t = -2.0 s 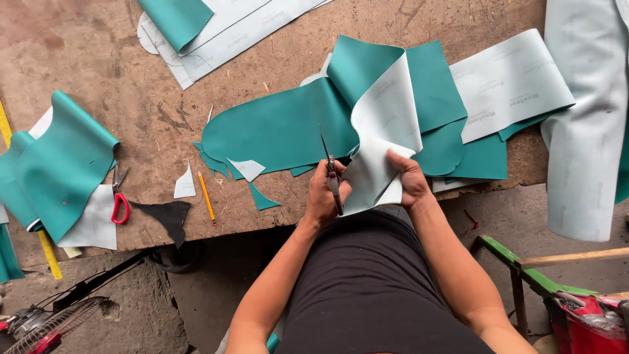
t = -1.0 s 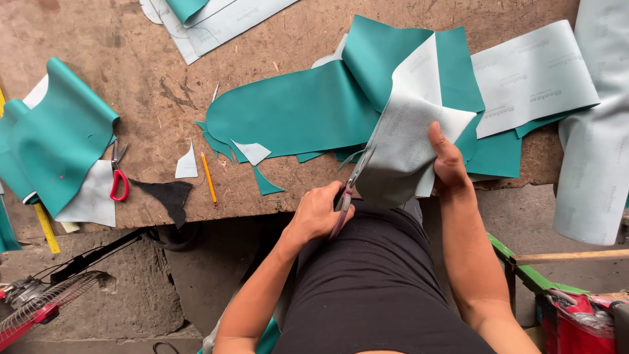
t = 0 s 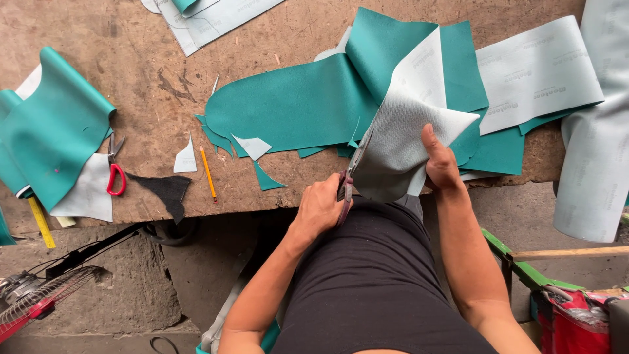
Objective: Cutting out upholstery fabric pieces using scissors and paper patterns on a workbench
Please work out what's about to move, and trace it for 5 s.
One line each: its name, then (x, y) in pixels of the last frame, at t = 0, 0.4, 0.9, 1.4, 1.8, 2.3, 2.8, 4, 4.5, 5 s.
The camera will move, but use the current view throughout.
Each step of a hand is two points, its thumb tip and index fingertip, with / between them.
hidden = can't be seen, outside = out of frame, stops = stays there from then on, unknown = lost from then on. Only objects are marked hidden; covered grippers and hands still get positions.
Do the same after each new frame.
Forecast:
large scissors with maroon handles: (348, 177) (349, 176) (349, 175) (348, 172) (348, 168) (349, 168) (347, 164) (347, 154) stops
left hand: (356, 194)/(339, 190) (357, 194)/(339, 192) (355, 193)/(338, 192) (355, 189)/(338, 189) (356, 187)/(337, 189) (353, 187)/(339, 187) (350, 187)/(338, 187) (353, 183)/(345, 172) (352, 178)/(345, 175) (353, 175)/(341, 177)
right hand: (411, 128)/(407, 116) (410, 131)/(408, 122) (410, 142)/(409, 121) (411, 133)/(405, 138) (405, 139)/(400, 144) (402, 140)/(397, 142) (397, 149)/(394, 140) (396, 152)/(395, 141) (393, 153)/(390, 144) (392, 152)/(389, 143)

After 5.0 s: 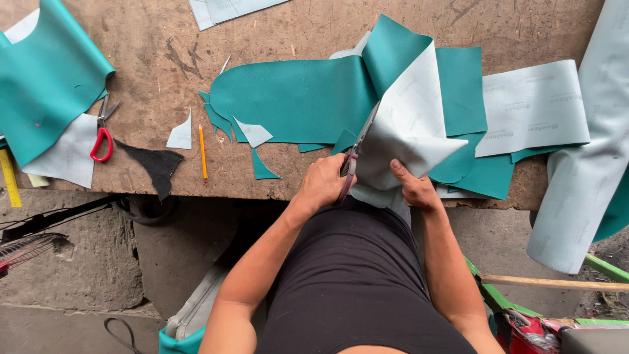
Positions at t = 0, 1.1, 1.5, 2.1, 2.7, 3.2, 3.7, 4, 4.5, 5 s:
large scissors with maroon handles: (353, 154) (346, 118) (384, 177) (421, 221) (407, 252) (393, 254) (407, 262) (406, 227) (390, 185) (371, 156)
teal fabric panel with grey backing and rounded end: (410, 118) (423, 133) (441, 129) (431, 149) (425, 203) (431, 208) (450, 218) (458, 189) (450, 146) (436, 123)
left hand: (354, 175)/(342, 176) (363, 154)/(360, 134) (385, 212)/(388, 193) (417, 229)/(414, 222) (388, 270)/(393, 258) (384, 273)/(394, 265) (414, 274)/(421, 270) (420, 238)/(420, 229) (400, 190)/(386, 188) (381, 162)/(365, 159)
right hand: (394, 159)/(392, 150) (392, 195)/(398, 210) (379, 219)/(396, 178) (415, 242)/(417, 234) (404, 287)/(406, 282) (383, 284)/(400, 273) (406, 257)/(418, 258) (417, 235)/(425, 237) (406, 185)/(415, 161) (387, 155)/(388, 148)

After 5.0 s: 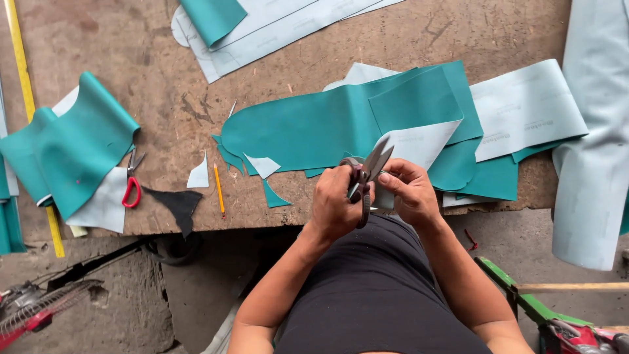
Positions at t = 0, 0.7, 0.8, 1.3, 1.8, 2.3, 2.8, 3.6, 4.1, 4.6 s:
large scissors with maroon handles: (363, 178) (367, 189) (367, 190) (367, 194) (339, 187) (310, 174) (241, 175) (198, 138) (143, 72) (220, 125)
teal fabric panel with grey backing and rounded end: (418, 143) (427, 145) (428, 146) (427, 149) (418, 156) (407, 159) (328, 175) (273, 142) (342, 57) (358, 130)
left hand: (373, 182)/(358, 182) (366, 214)/(356, 199) (367, 215)/(358, 200) (366, 218)/(355, 210) (366, 211)/(351, 182) (326, 200)/(320, 185) (250, 188)/(241, 172) (182, 174)/(169, 159) (131, 87)/(126, 90) (232, 142)/(226, 142)
right hand: (379, 175)/(380, 169) (396, 176)/(399, 171) (398, 177)/(400, 174) (401, 182)/(402, 177) (381, 199)/(378, 170) (347, 202)/(345, 167) (337, 189)/(343, 147) (296, 169)/(305, 130) (450, 103)/(448, 67) (387, 177)/(393, 149)

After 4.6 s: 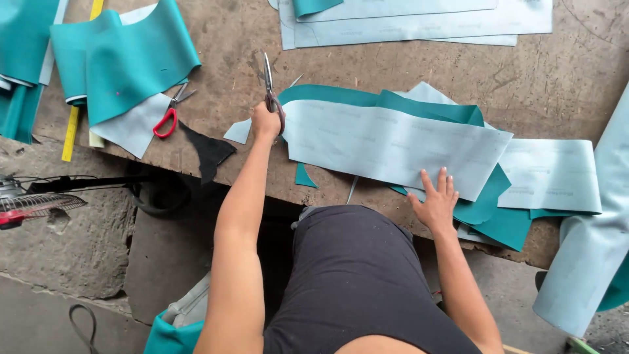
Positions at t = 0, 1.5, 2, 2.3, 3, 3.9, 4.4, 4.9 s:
large scissors with maroon handles: (269, 95) (237, 130) (231, 123) stops
teal fabric panel with grey backing and rounded end: (393, 146) (432, 155) (454, 150) (516, 141) (504, 154) stops
teal fabric strip with curve traced on grey backing: (317, 6) (317, 6) (317, 6) (317, 6) outside (340, 85) (347, 97) (341, 96)
long teal fabric panel with rounded end: (334, 96) (334, 96) (338, 114) (417, 124) (424, 142) stops
folded grey-backed fabric strip: (550, 175) (550, 175) (550, 175) (576, 166) hidden (578, 177) stops
left hand: (282, 113)/(277, 111) (247, 142)/(230, 138) (279, 136)/(271, 128) (251, 125)/(239, 124) (231, 106)/(224, 104) (229, 110)/(221, 107) (237, 124)/(226, 116) (332, 154)/(335, 144)
right hand: (410, 196)/(423, 172) (409, 185)/(420, 160) (500, 183)/(495, 158) (499, 179)/(524, 158) (301, 5)/outside (327, 149)/(343, 127) (319, 149)/(327, 148) (319, 162)/(328, 148)

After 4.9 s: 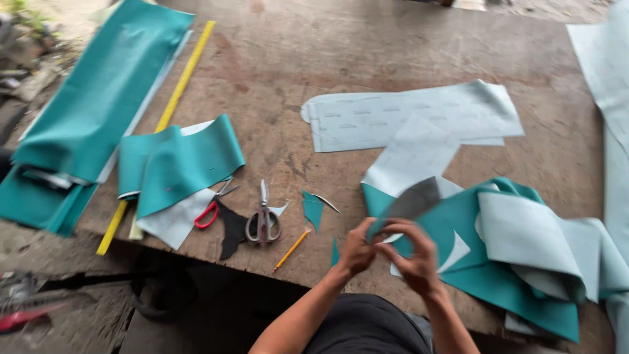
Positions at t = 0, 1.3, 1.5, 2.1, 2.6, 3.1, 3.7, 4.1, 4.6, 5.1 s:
large scissors with maroon handles: (263, 212) (263, 212) (263, 212) (260, 217) (333, 276) (360, 290) (358, 293) (355, 290) (357, 290) (359, 286)
teal fabric strip with curve traced on grey backing: (405, 187) (411, 226) (406, 226) (402, 218) (418, 224) (409, 231) (404, 233) (400, 231) stops
left hand: (385, 238)/(385, 229) (340, 209)/(338, 200) (289, 223)/(275, 213) (268, 234)/(264, 232) (344, 294)/(344, 274) (356, 310)/(349, 288) (350, 307)/(345, 289) (346, 301)/(340, 288) (344, 302)/(340, 287) (347, 295)/(342, 283)
right hand: (381, 245)/(389, 232) (432, 217)/(430, 226) (429, 215)/(428, 225) (400, 227)/(418, 208) (424, 236)/(433, 216) (417, 244)/(423, 220) (414, 245)/(421, 220) (410, 243)/(418, 218) (401, 246)/(412, 221) (401, 238)/(410, 224)

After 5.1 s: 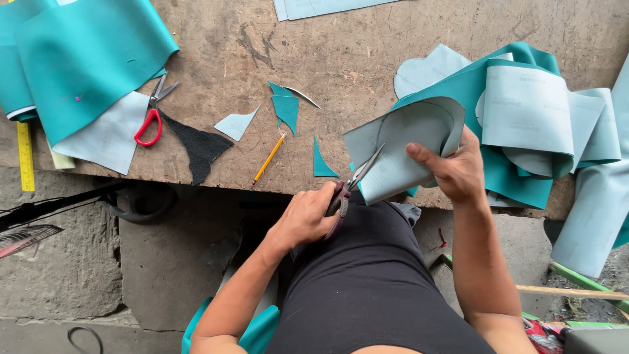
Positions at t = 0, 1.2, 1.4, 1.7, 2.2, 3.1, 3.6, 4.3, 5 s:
large scissors with maroon handles: (347, 188) (346, 179) (345, 181) (340, 177) (328, 179) (339, 175) stops
teal fabric strip with curve traced on grey backing: (405, 146) (401, 151) (397, 153) (394, 153) (381, 157) (397, 149) (398, 148) (395, 153) (391, 157)
left hand: (340, 211)/(332, 199) (344, 203)/(333, 188) (340, 207)/(332, 190) (335, 205)/(328, 187) (318, 202)/(312, 193) (333, 201)/(327, 185) (340, 199)/(333, 185) (342, 199)/(335, 184) (341, 195)/(334, 180)
right hand: (406, 146)/(420, 126) (398, 153)/(415, 139) (401, 155)/(424, 141) (400, 157)/(424, 145) (391, 159)/(414, 149) (395, 150)/(407, 141) (395, 150)/(406, 142) (387, 153)/(400, 144) (378, 153)/(392, 142)

